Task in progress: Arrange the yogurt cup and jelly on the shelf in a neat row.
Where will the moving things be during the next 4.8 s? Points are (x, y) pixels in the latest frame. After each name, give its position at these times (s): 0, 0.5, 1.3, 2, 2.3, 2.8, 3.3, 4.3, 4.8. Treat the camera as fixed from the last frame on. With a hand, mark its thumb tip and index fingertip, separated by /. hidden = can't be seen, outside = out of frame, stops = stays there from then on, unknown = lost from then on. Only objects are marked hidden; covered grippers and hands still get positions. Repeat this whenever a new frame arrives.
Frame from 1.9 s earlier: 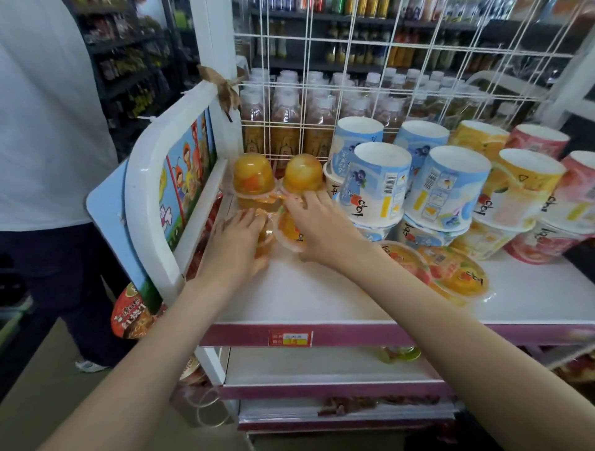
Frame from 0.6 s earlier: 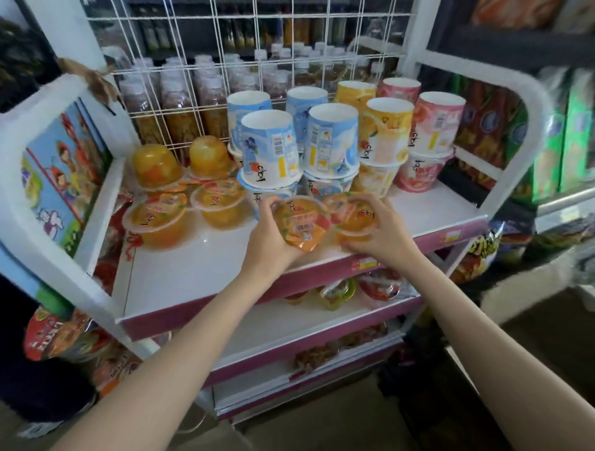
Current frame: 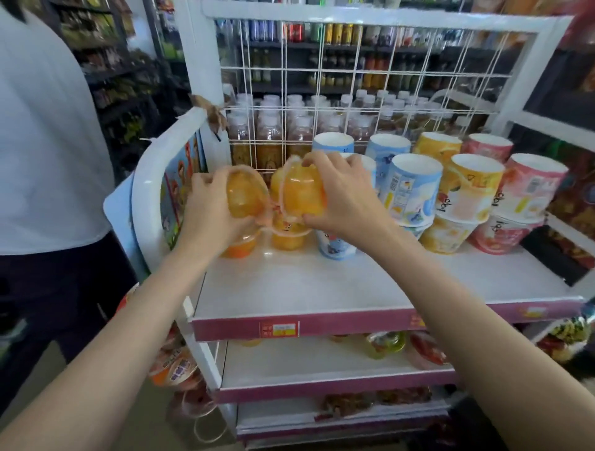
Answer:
squat orange jelly cup: (244, 195) (225, 207) (243, 213) (240, 211) (244, 210) (245, 210) (239, 212) stops
squat orange jelly cup: (300, 191) (282, 214) (283, 213) (284, 212) (285, 213) (284, 211) (290, 211) stops
blue blueberry yogurt cup: (364, 169) (364, 169) (364, 169) (364, 169) (364, 169) (364, 169) (364, 169) (346, 186) (351, 187)
blue and white yogurt cup: (335, 245) (335, 245) (335, 245) (335, 245) (335, 245) (335, 245) (335, 245) (345, 239) (356, 237)
left hand: (269, 217)/(242, 167) (256, 235)/(246, 191) (241, 238)/(234, 187) (232, 222)/(245, 182) (245, 226)/(249, 181) (247, 225)/(239, 181) (301, 231)/(304, 186) (352, 231)/(337, 166) (362, 225)/(338, 174)
right hand: (300, 216)/(303, 160) (294, 207)/(262, 191) (292, 226)/(265, 186) (296, 258)/(285, 211) (296, 256)/(285, 209) (283, 231)/(283, 187) (359, 228)/(347, 166) (415, 202)/(458, 163) (388, 209)/(435, 176)

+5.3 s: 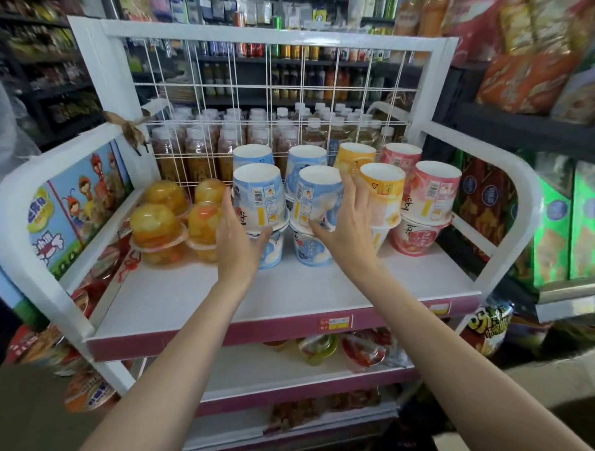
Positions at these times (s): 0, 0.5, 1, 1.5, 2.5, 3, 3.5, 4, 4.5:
left hand: (271, 226)/(226, 186) (258, 238)/(237, 199) (258, 237)/(235, 201) (304, 249)/(314, 206) (304, 261)/(311, 230) (344, 272)/(362, 236) (340, 268)/(360, 236) (334, 270)/(354, 234) (309, 273)/(321, 241)
right hand: (310, 219)/(342, 171) (262, 189)/(269, 174) (263, 188)/(270, 177) (375, 210)/(403, 172) (375, 225)/(400, 199) (429, 219)/(465, 196) (406, 213)/(452, 195) (414, 220)/(462, 196) (380, 250)/(394, 214)

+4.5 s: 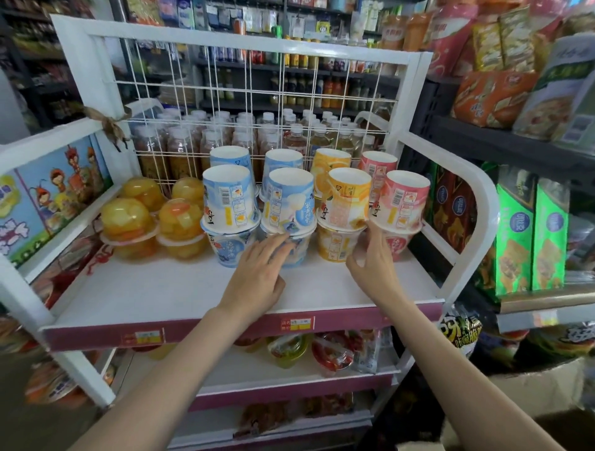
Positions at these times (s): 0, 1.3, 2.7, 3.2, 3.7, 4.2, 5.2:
tall orange jelly cup: hidden hidden (155, 366) (155, 359) (153, 343) (161, 339) (167, 338)
tall green jelly cup: hidden hidden (189, 348) (198, 336) (180, 300) (182, 318) (182, 318)
left hand: (273, 274)/(288, 242) (213, 282)/(228, 241) (240, 352)/(241, 328) (162, 347)/(163, 314) (156, 338)/(157, 305) (168, 332)/(177, 309) (177, 342)/(170, 313)
right hand: (347, 255)/(362, 220) (310, 273)/(291, 230) (280, 344)/(280, 321) (201, 329)/(175, 312) (188, 304)/(175, 280) (214, 331)/(204, 310) (247, 339)/(229, 319)

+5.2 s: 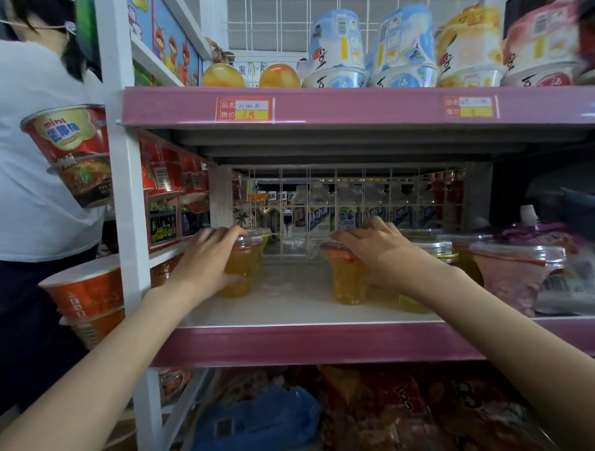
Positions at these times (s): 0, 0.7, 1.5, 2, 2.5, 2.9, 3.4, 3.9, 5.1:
tall orange jelly cup: (238, 266) (237, 265) (238, 271) (236, 265) (232, 262) (217, 249) stops
tall orange jelly cup: (348, 272) (295, 254) (293, 250) (293, 250) hidden hidden hidden hidden hidden
tall green jelly cup: (426, 274) (426, 274) (394, 279) (309, 265) (286, 263) (286, 257) (292, 256) (296, 264) (293, 256)
tall orange jelly cup: (385, 251) (385, 251) (385, 251) (385, 251) (385, 251) (385, 251) (385, 251) (387, 261) (331, 249)
left hand: (250, 278)/(246, 230) (249, 270)/(246, 228) (247, 282)/(256, 227) (248, 275)/(247, 224) (252, 261)/(242, 222) (292, 257)/(286, 228) (290, 255)/(284, 231) (299, 260)/(289, 228) (298, 249)/(293, 222)
right hand: (354, 265)/(327, 231) (307, 251)/(285, 228) (377, 263)/(351, 246) (314, 274)/(299, 231) (289, 254)/(287, 224) (308, 208)/(300, 227) (302, 204)/(298, 221) (381, 254)/(357, 231) (345, 241)/(335, 212)

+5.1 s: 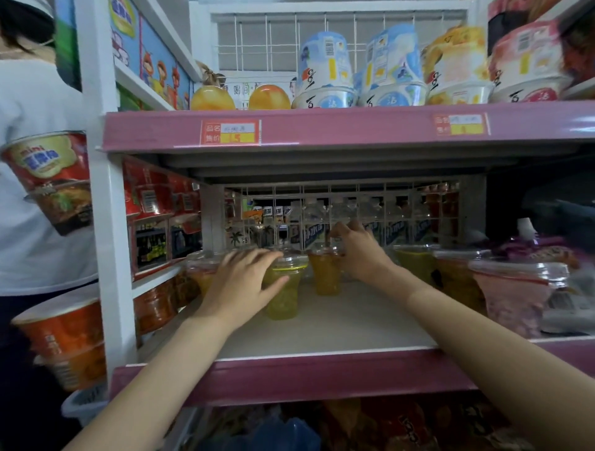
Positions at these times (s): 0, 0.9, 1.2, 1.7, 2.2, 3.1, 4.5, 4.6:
tall green jelly cup: (283, 286) (287, 281) (265, 273) stops
tall pink jelly cup: (516, 296) (418, 291) (350, 284) (343, 283) (348, 285) (344, 284) stops
tall green jelly cup: (417, 263) (417, 263) (417, 263) (417, 263) (423, 270) (385, 269) stops
tall orange jelly cup: (460, 277) (460, 277) (460, 277) (460, 277) (460, 277) (460, 277) (407, 284) (411, 284)
left hand: (292, 271)/(286, 243) (309, 284)/(298, 241) (274, 280)/(259, 239) (320, 266)/(308, 229) (342, 286)/(341, 255) (347, 271)/(340, 242) (343, 274)/(338, 245) (352, 281)/(342, 246)
right hand: (341, 260)/(330, 230) (393, 291)/(382, 247) (335, 281)/(328, 257) (341, 286)/(338, 249) (416, 257)/(394, 236) (414, 254)/(403, 232) (411, 284)/(392, 244) (419, 278)/(419, 230)

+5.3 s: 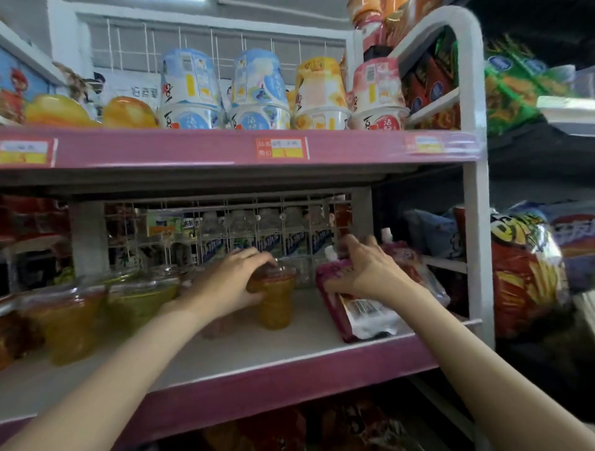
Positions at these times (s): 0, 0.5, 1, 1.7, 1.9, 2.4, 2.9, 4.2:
purple spouted jelly pouch: (358, 299) (351, 297) (262, 303) (255, 308) (257, 312) (258, 302) (260, 302) (263, 301)
purple spouted jelly pouch: (411, 268) (411, 268) (411, 268) (386, 269) (341, 309) (337, 325) stops
purple spouted jelly pouch: hidden hidden hidden hidden (392, 277) (386, 281) (331, 251) (321, 276)
purple spouted jelly pouch: hidden hidden hidden (351, 295) (351, 295) (351, 295) (351, 295) (342, 246)
left hand: (271, 288)/(280, 262) (284, 279)/(281, 260) (268, 273)/(263, 240) (277, 295)/(253, 261) (275, 301)/(256, 262) (271, 271)/(255, 215) (277, 256)/(283, 227) (312, 271)/(303, 246)
right hand: (321, 286)/(337, 249) (338, 288)/(365, 257) (304, 297)/(327, 262) (360, 261)/(382, 226) (306, 297)/(322, 284) (358, 280)/(372, 253) (307, 237)/(331, 215) (321, 265)/(357, 235)

